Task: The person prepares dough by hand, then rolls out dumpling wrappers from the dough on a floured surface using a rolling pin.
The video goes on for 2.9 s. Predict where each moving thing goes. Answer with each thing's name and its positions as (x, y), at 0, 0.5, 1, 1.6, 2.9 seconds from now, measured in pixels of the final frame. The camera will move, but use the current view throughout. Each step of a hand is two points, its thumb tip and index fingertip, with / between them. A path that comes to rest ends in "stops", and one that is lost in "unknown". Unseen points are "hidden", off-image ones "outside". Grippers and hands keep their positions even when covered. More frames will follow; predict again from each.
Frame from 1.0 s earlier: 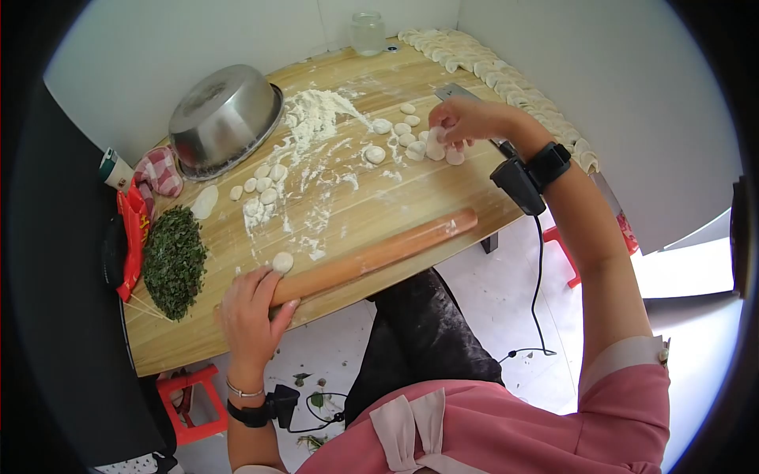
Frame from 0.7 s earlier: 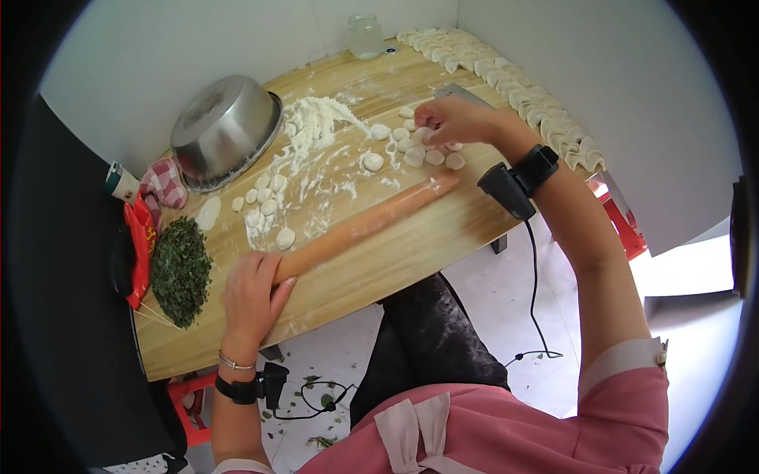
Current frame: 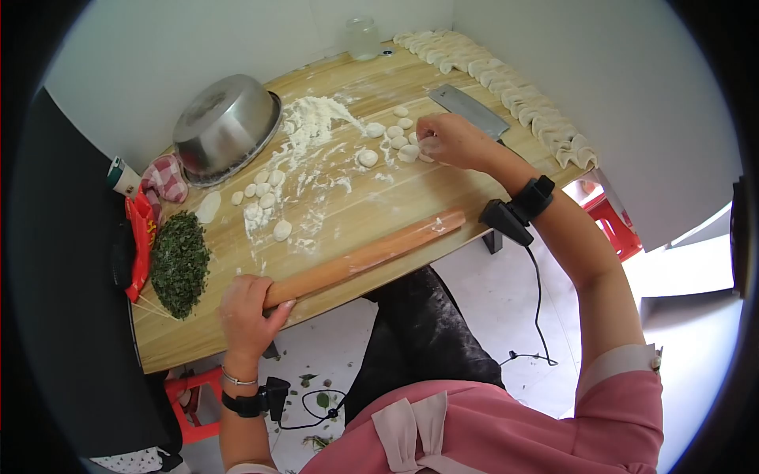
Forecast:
wooden rolling pin: (350, 265) (349, 278) (349, 280) (338, 283) (316, 280)
right hand: (425, 153)/(422, 142) (408, 161)/(410, 155) (410, 176)/(403, 159) (367, 129)/(372, 104) (280, 217)/(264, 201)

